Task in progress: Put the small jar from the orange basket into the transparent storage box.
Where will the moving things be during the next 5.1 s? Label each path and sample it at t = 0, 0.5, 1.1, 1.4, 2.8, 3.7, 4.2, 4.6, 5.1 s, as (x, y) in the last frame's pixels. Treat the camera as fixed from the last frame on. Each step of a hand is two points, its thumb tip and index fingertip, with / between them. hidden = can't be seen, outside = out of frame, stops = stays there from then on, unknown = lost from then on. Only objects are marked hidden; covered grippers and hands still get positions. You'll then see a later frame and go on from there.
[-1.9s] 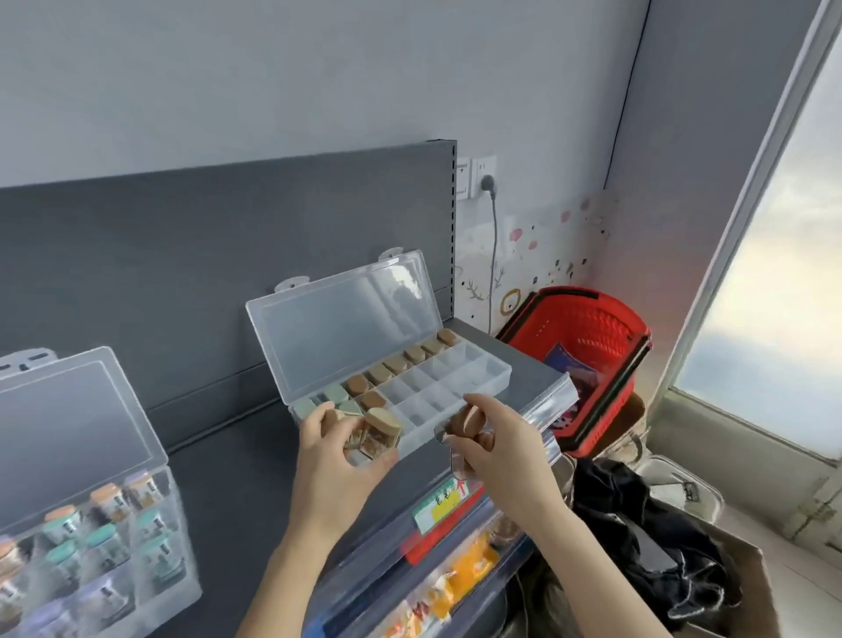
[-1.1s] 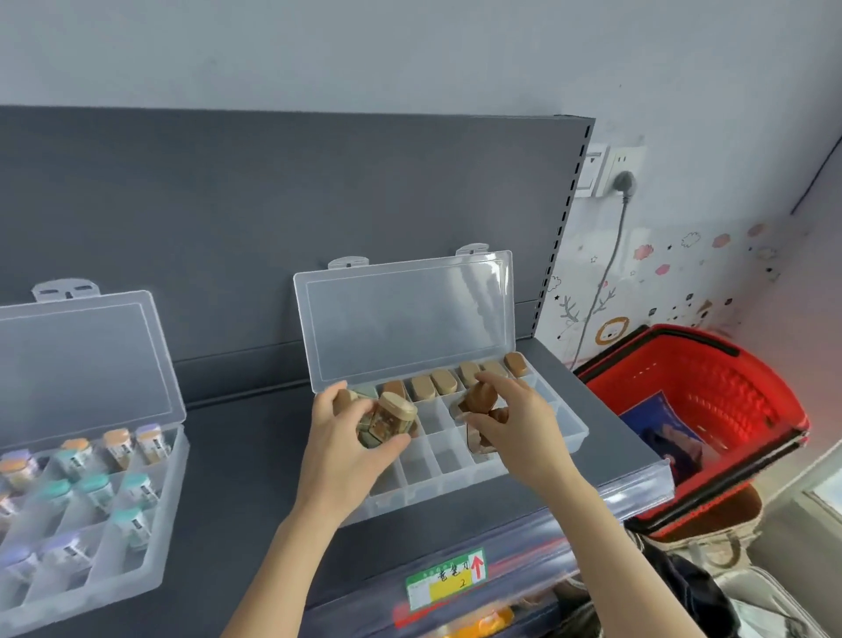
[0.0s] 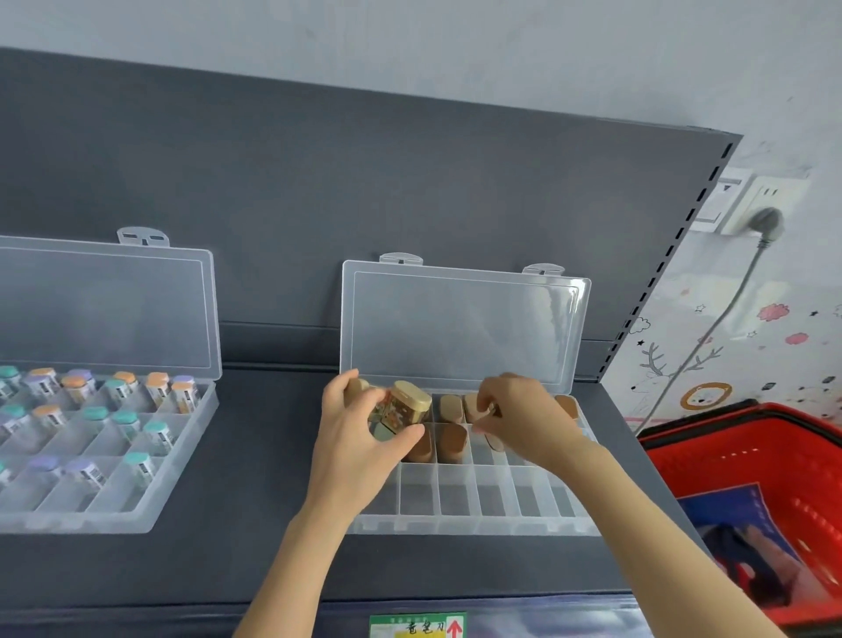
small jar with tan lid: (405, 406) (420, 406) (439, 411) (488, 414) (558, 450) (558, 450) (558, 450) hidden hidden
small jar with tan lid: (360, 393) (382, 391) (401, 392) (458, 389) (541, 432) (533, 450) (528, 461) hidden hidden
left hand: (419, 426)/(395, 393) (437, 426)/(411, 394) (451, 436)/(432, 404) (504, 444)/(487, 406) (547, 455)/(533, 406) (476, 443)/(450, 398) (270, 502)/(248, 446) outside outside
right hand: (474, 418)/(482, 408) (481, 451)/(475, 431) (483, 421)/(488, 390) (492, 435)/(490, 405) (592, 421)/(577, 418) (506, 441)/(494, 417) (312, 491)/(302, 446) outside outside

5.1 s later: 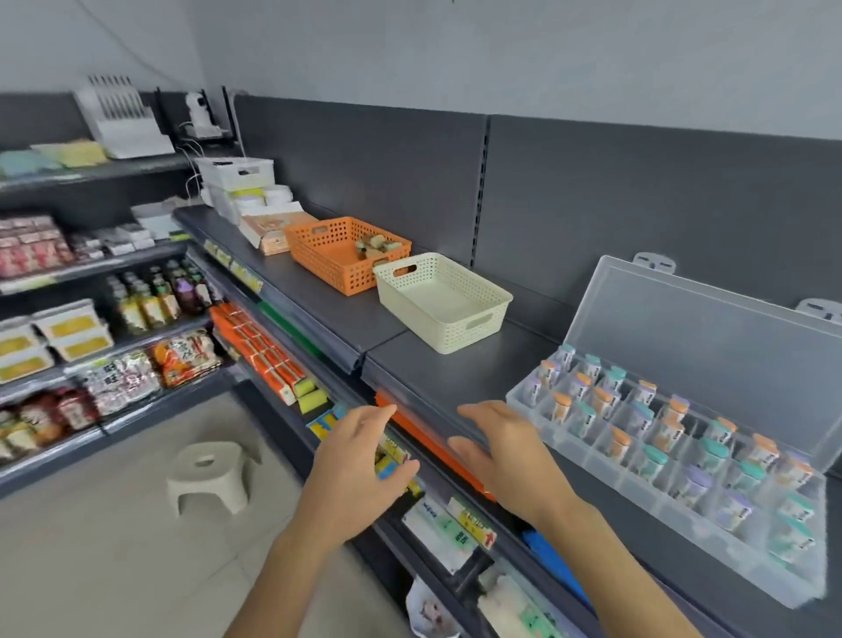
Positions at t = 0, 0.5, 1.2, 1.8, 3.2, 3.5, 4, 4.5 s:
small jar with tan lid: hidden hidden (367, 235) (367, 235) (354, 233) (350, 242) (344, 250) (347, 244)
small jar with green lid: hidden (392, 248) (392, 248) (392, 248) (389, 247) (389, 249) (368, 247) (365, 254)
left hand: (416, 453)/(396, 394) (337, 325)/(322, 286) (290, 250)/(292, 224) (333, 231)/(341, 209) (348, 237)/(364, 221) (343, 246)/(355, 238) (337, 253)/(355, 244) (342, 247)/(357, 238)
right hand: (453, 434)/(457, 400) (366, 305)/(370, 288) (324, 242)/(333, 235) (361, 232)/(371, 223) (379, 246)/(388, 238) (384, 249)/(389, 237) (358, 239)/(364, 233) (357, 246)/(368, 233)

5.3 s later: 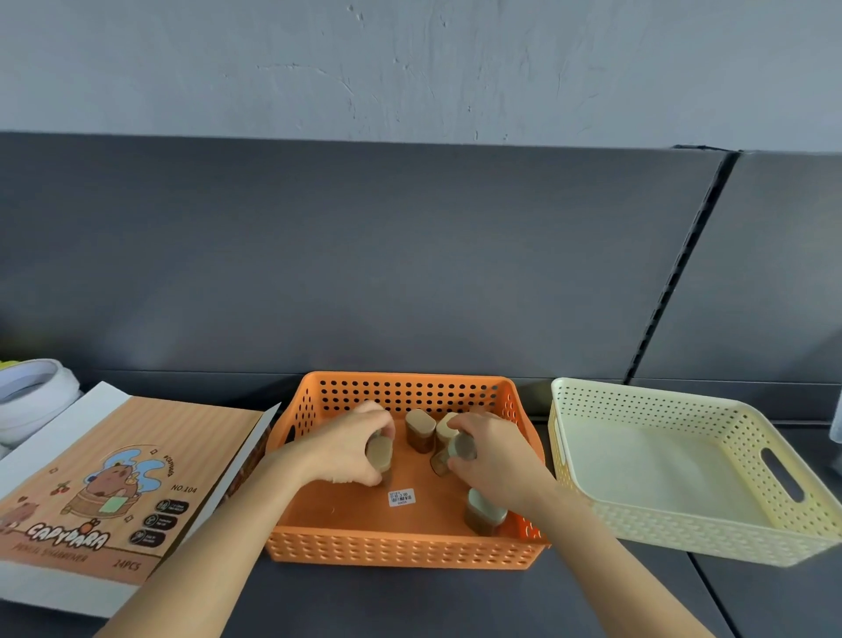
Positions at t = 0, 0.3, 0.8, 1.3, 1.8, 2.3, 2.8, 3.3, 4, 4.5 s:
small jar with tan lid: (379, 454) (375, 461) (350, 450) (351, 454) (340, 437) (398, 439) (621, 495) outside outside outside
small jar with green lid: hidden hidden hidden (332, 441) (319, 431) (375, 434) (579, 477) outside outside outside
small jar with green lid: (457, 451) (442, 450) (422, 456) (420, 455) (408, 434) (479, 452) (739, 537) outside outside outside
small jar with light brown lid: (420, 429) (420, 429) (418, 421) (417, 412) (415, 402) (495, 419) (754, 508) outside outside outside
left hand: (382, 479)/(394, 442) (387, 486)/(388, 447) (370, 464)/(357, 433) (373, 469)/(357, 438) (364, 450)/(344, 418) (419, 455)/(402, 422) (643, 525)/(623, 470) outside outside outside
right hand: (448, 447)/(443, 410) (439, 447)/(430, 414) (416, 469)/(404, 420) (427, 475)/(409, 426) (390, 452)/(405, 414) (453, 465)/(478, 432) (702, 537)/(736, 523) outside outside outside

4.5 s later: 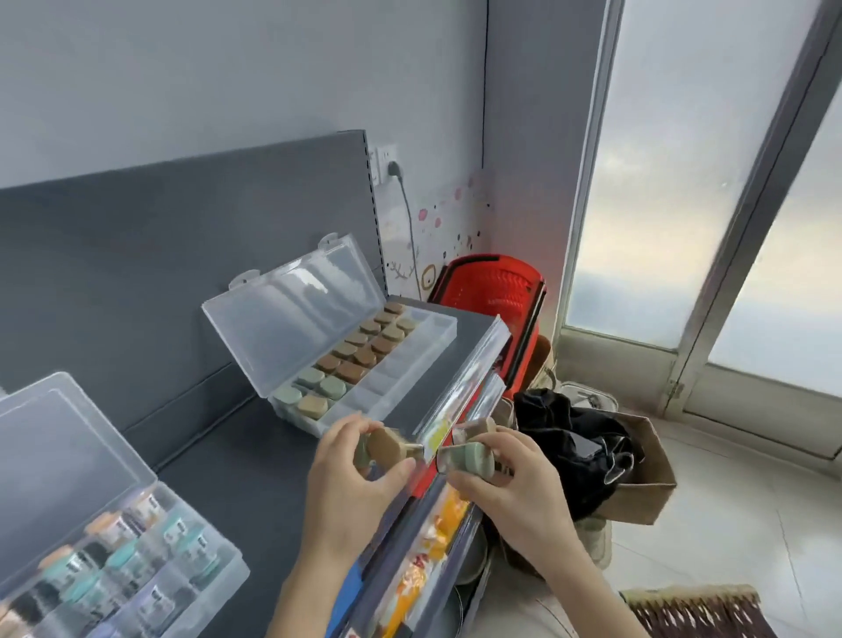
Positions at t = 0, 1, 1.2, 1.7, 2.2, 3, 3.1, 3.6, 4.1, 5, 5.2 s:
small jar with tan lid: (391, 449) (383, 325) (380, 318) (378, 307) (384, 310) (394, 305) (396, 304) (399, 308) (414, 301) (434, 290) (434, 307)
small jar with green lid: (362, 453) (362, 344) (362, 336) (360, 326) (366, 328) (375, 322) (378, 321) (381, 325) (399, 319) (419, 336) (420, 336)
small jar with green lid: (466, 460) (432, 305) (424, 296) (416, 295) (417, 300) (440, 307) (440, 307) (438, 314) hidden hidden hidden
small jar with light brown lid: (475, 431) (432, 291) (425, 282) hidden hidden (421, 299) stops
left hand: (412, 460)/(394, 433) (392, 342)/(368, 325) (390, 333)/(367, 318) (385, 325)/(364, 311) (391, 327)/(369, 313) (400, 322)/(379, 308) (402, 322)/(381, 308) (404, 327)/(385, 311) (418, 322)/(403, 299) (429, 340)/(409, 321) (427, 337)/(402, 312)
right hand: (447, 474)/(464, 452) (424, 319)/(429, 305) (417, 306)/(421, 293) (408, 303)/(414, 296) (411, 310)/(415, 307) (432, 315)/(429, 304) (430, 314)/(432, 303) (421, 313)/(430, 306) (407, 307)/(400, 308) (424, 306)/(419, 295) (423, 322)/(415, 313)

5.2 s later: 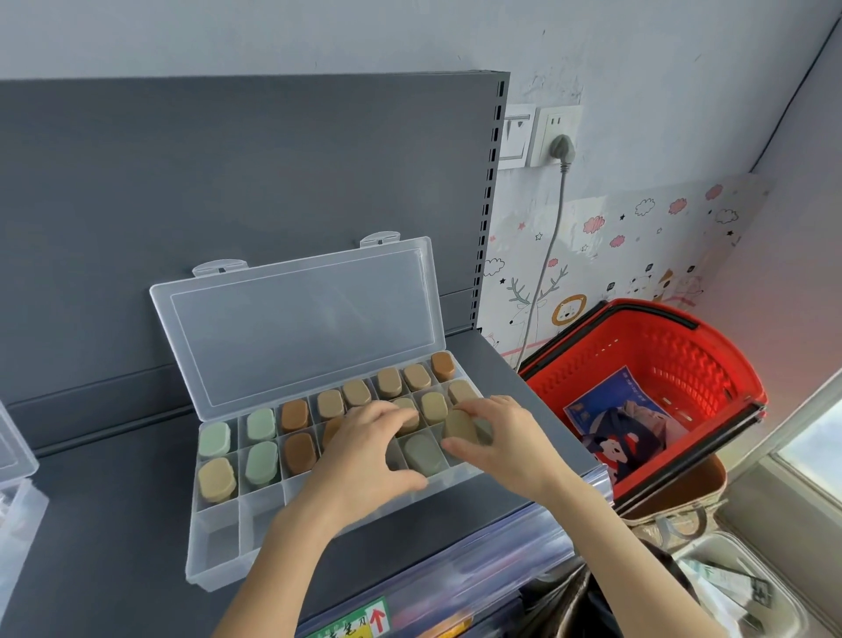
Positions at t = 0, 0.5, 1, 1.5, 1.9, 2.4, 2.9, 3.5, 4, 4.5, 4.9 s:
left hand: (429, 468)/(422, 400) (425, 471)/(414, 400) (407, 466)/(388, 398) (254, 521)/(204, 456) outside unknown
right hand: (440, 436)/(447, 406) (438, 443)/(442, 415) (441, 428)/(432, 402) (298, 494)/(287, 445) outside unknown

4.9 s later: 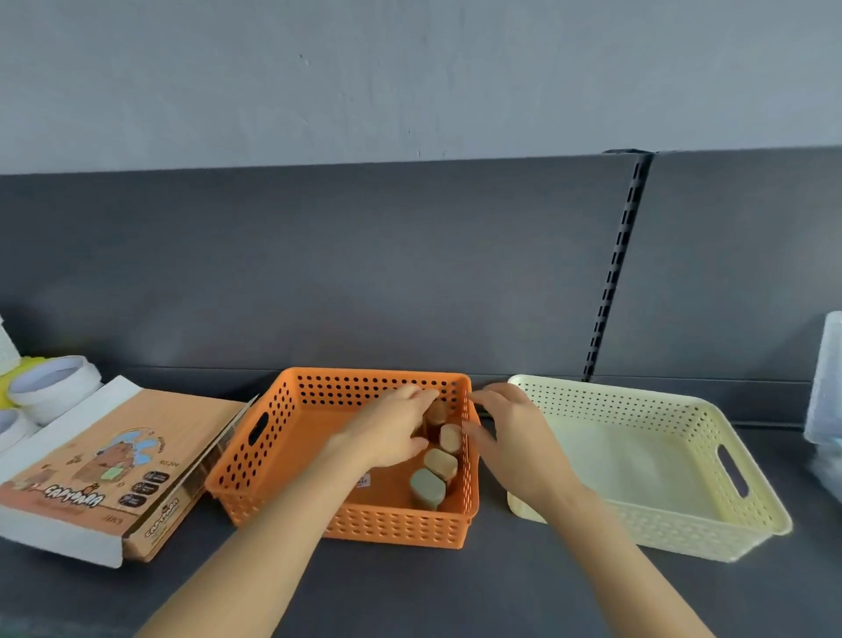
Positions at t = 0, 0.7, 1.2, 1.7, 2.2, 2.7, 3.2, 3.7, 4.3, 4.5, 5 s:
small jar with tan lid: hidden hidden hidden hidden hidden (403, 428) (573, 513) outside outside outside outside
small jar with brown lid: (435, 414) (410, 422) (359, 435) (343, 445) (349, 422) (426, 418) (614, 510) outside outside outside outside
small jar with tan lid: (441, 464) (441, 464) (431, 450) (421, 435) (411, 420) (491, 452) (712, 586) outside outside outside outside
small jar with green lid: (428, 488) (428, 488) (419, 486) (384, 475) (374, 479) (374, 479) (374, 479) hidden hidden hidden hidden
left hand: (428, 434)/(441, 381) (411, 436)/(412, 415) (366, 451)/(367, 419) (351, 457)/(353, 419) (359, 434)/(358, 391) (432, 435)/(436, 384) (632, 552)/(640, 476) outside outside outside outside
right hand: (467, 418)/(463, 390) (442, 416)/(442, 388) (433, 502)/(430, 466) (395, 494)/(396, 453) (401, 427)/(408, 396) (479, 462)/(500, 416) (690, 591)/(732, 527) outside outside outside outside

